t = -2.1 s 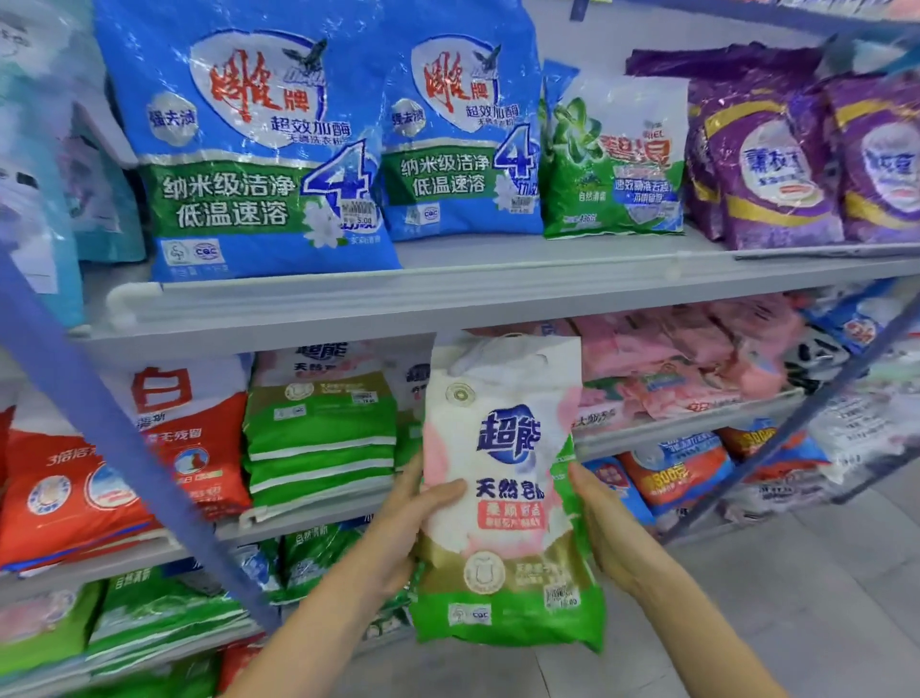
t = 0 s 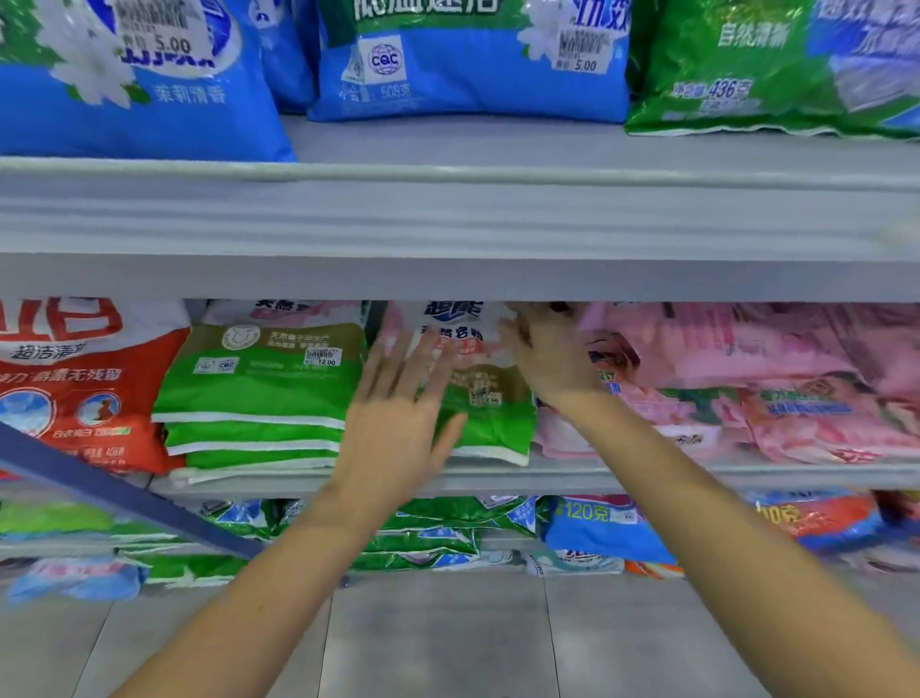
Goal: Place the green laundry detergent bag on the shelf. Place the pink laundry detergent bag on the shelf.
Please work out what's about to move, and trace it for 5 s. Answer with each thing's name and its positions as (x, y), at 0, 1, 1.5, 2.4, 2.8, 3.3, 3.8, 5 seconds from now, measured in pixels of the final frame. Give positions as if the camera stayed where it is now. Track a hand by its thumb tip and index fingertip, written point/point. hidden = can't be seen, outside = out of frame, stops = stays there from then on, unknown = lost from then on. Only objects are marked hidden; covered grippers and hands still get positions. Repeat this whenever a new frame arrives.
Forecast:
pink Liby rose detergent bag: (719, 343) (710, 346) (720, 343) outside outside (861, 580) (658, 357) (636, 363)
left hand: (464, 413)/(440, 353) (446, 407)/(418, 395) (561, 441)/(518, 424) (700, 600)/(641, 524) (740, 588)/(738, 579) (792, 506)/(712, 469) (616, 354)/(578, 340) (678, 365)/(665, 339)
right hand: (492, 321)/(499, 315) (691, 392)/(751, 344) (704, 387)/(699, 324) outside outside outside/(917, 483) (729, 354)/(721, 312) outside

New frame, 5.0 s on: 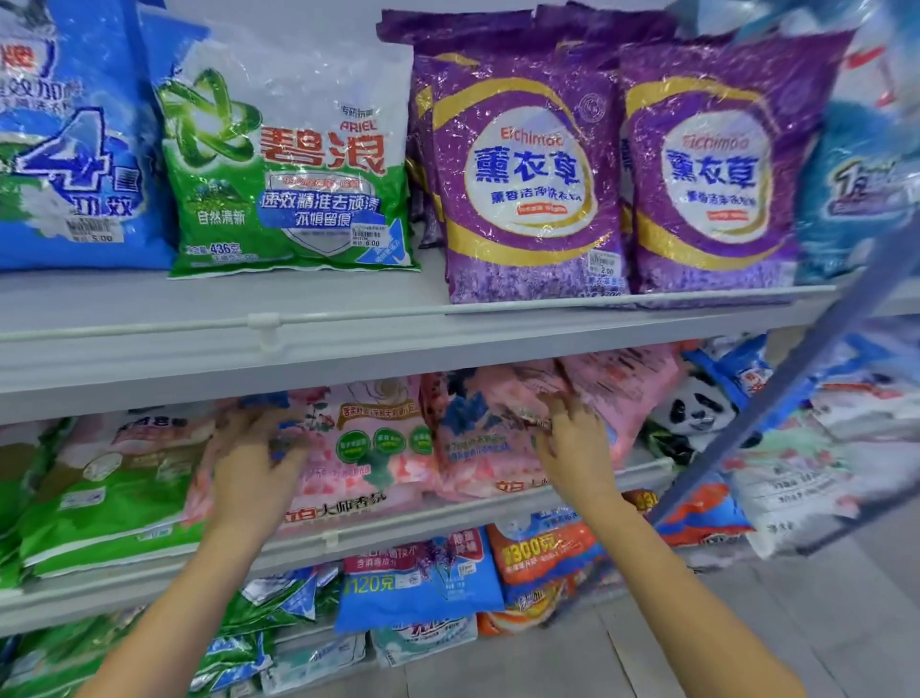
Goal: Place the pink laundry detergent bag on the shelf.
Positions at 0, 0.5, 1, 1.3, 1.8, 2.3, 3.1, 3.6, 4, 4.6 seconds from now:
pink Liby rose detergent bag: (625, 389) (625, 389) (634, 387) (622, 376) (637, 398) (648, 451) (560, 512) (537, 423) (534, 422) (522, 417)
left hand: (313, 440)/(309, 419) (482, 431)/(491, 410) (639, 461)/(607, 389) (604, 441)/(571, 382) (616, 445)/(589, 383) (613, 437)/(604, 408) (453, 518)/(451, 491) (464, 437)/(463, 421) (535, 404)/(489, 367) (447, 412)/(428, 398)
right hand: (542, 438)/(546, 409) (644, 409)/(635, 436) (675, 389)/(621, 393) (691, 384)/(620, 382) (641, 426)/(599, 437) (617, 492)/(569, 492) (628, 417)/(611, 436) (558, 390)/(554, 364) (560, 389)/(559, 359) (535, 421)/(543, 374)

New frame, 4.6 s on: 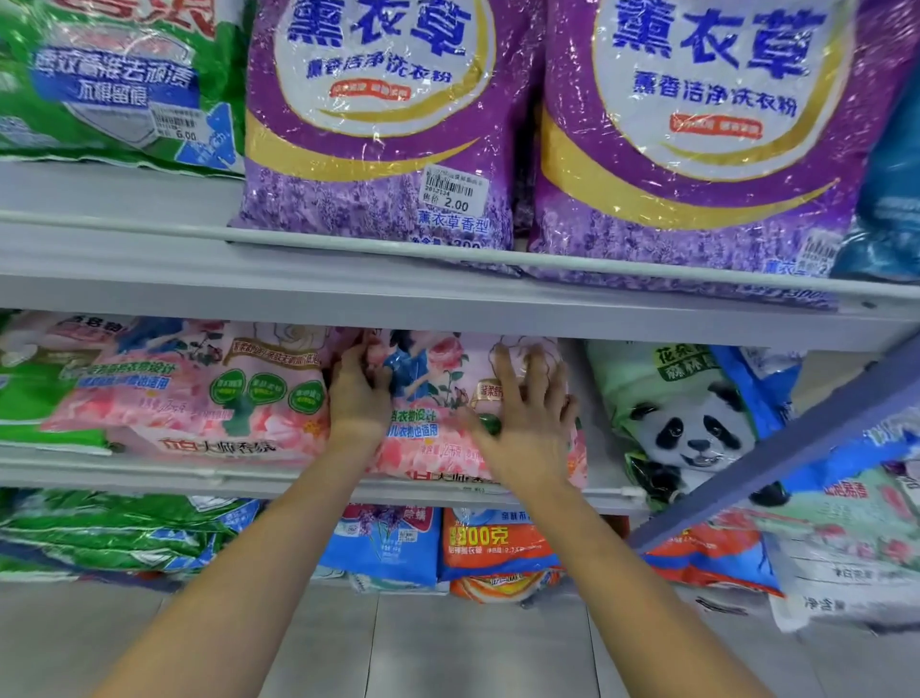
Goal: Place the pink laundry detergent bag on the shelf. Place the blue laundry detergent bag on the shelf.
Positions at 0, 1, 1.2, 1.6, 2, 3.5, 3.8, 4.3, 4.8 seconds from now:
blue Diao detergent bag: (819, 425) (819, 425) (819, 425) (819, 425) (869, 412) outside outside (736, 263) (343, 178)
left hand: (378, 371)/(366, 351) (434, 416)/(417, 353) (445, 411)/(420, 357) (471, 446)/(483, 431) (612, 460)/(634, 446) outside outside outside unknown
right hand: (458, 404)/(498, 349) (496, 415)/(525, 372) (528, 441)/(526, 415) (806, 567)/(798, 535) (913, 519)/outside outside unknown

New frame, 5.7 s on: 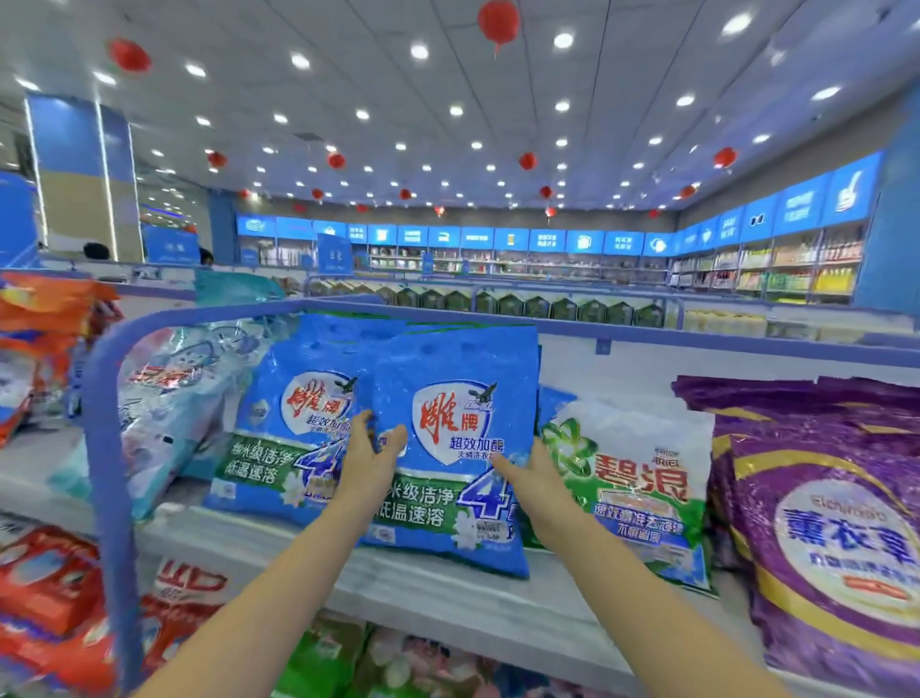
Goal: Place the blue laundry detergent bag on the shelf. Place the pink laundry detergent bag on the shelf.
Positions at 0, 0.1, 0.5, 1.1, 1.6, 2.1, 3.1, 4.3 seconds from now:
left hand: (406, 417)/(381, 405) (400, 417)/(376, 402) (400, 414)/(362, 390) (670, 658)/(696, 663) outside outside outside outside
right hand: (484, 447)/(512, 433) (487, 451)/(504, 437) (563, 471)/(571, 432) unknown

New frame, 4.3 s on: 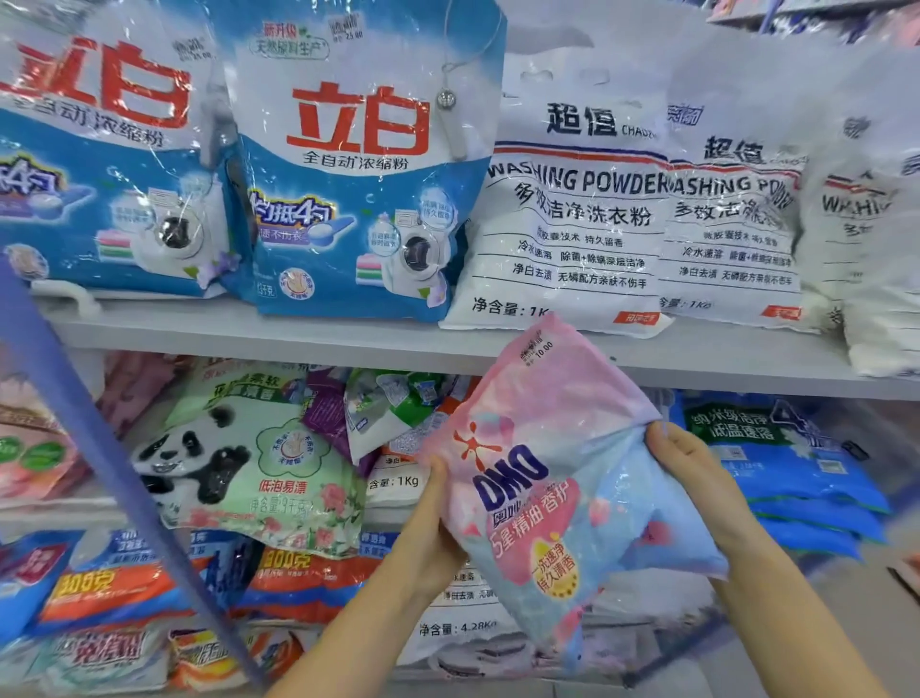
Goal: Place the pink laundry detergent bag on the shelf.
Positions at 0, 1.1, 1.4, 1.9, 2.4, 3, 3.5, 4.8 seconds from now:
pink and blue OMO detergent bag: (561, 482) outside hidden hidden hidden hidden hidden outside
left hand: (449, 449)/(493, 457) outside unknown
right hand: (637, 421)/(637, 452) (105, 262)/(94, 268) unknown

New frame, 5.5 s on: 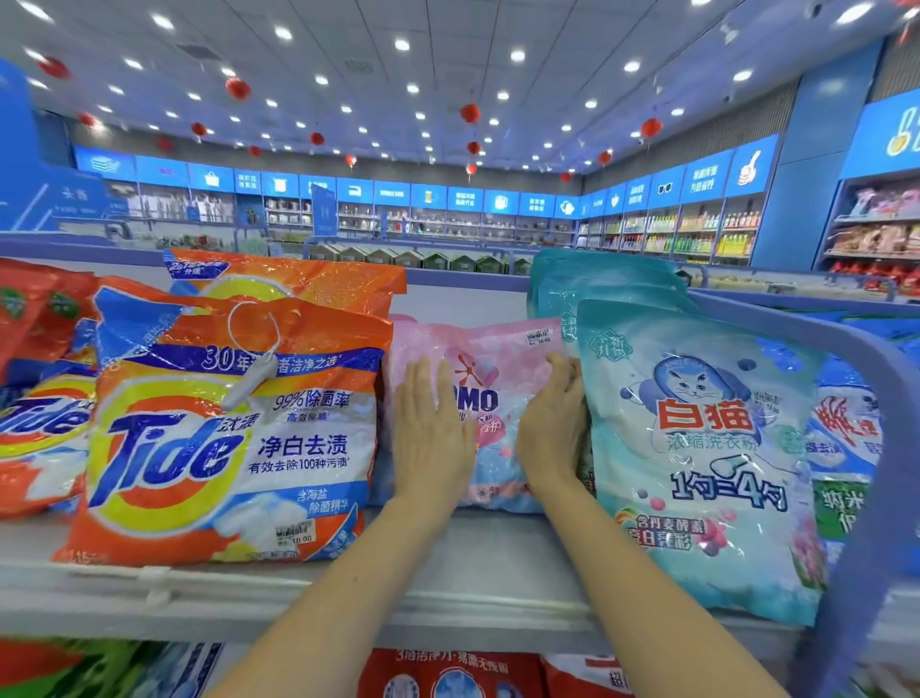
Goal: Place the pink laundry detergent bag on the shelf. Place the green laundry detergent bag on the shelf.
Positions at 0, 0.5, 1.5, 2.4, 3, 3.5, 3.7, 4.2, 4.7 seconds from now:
pink and blue OMO detergent bag: (474, 414) (470, 411) (646, 479) hidden hidden hidden hidden hidden hidden
left hand: (468, 435)/(440, 375) (461, 401)/(411, 360) (683, 668)/outside outside outside outside outside outside outside
right hand: (551, 398)/(553, 355) (493, 392)/(526, 349) unknown

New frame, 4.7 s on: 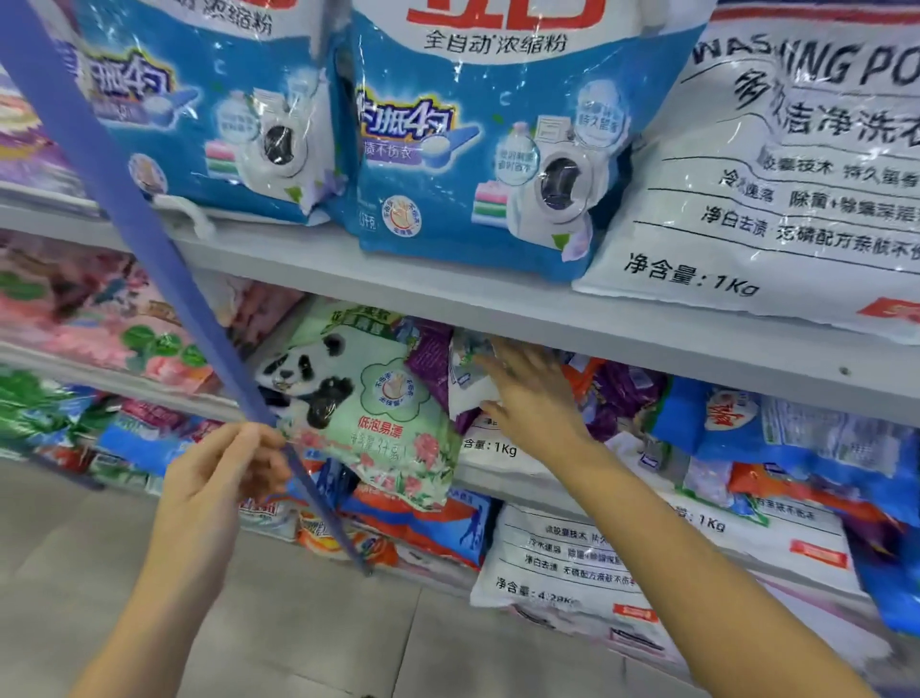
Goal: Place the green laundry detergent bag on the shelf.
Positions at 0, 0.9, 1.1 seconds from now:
green and white Ariel detergent bag: (489, 374) (457, 423) (474, 438)
left hand: (253, 425)/(291, 446) (410, 488)/(377, 411) (416, 470)/(425, 439)
right hand: (489, 414)/(487, 360) (527, 364)/(510, 395) (573, 375)/(536, 394)

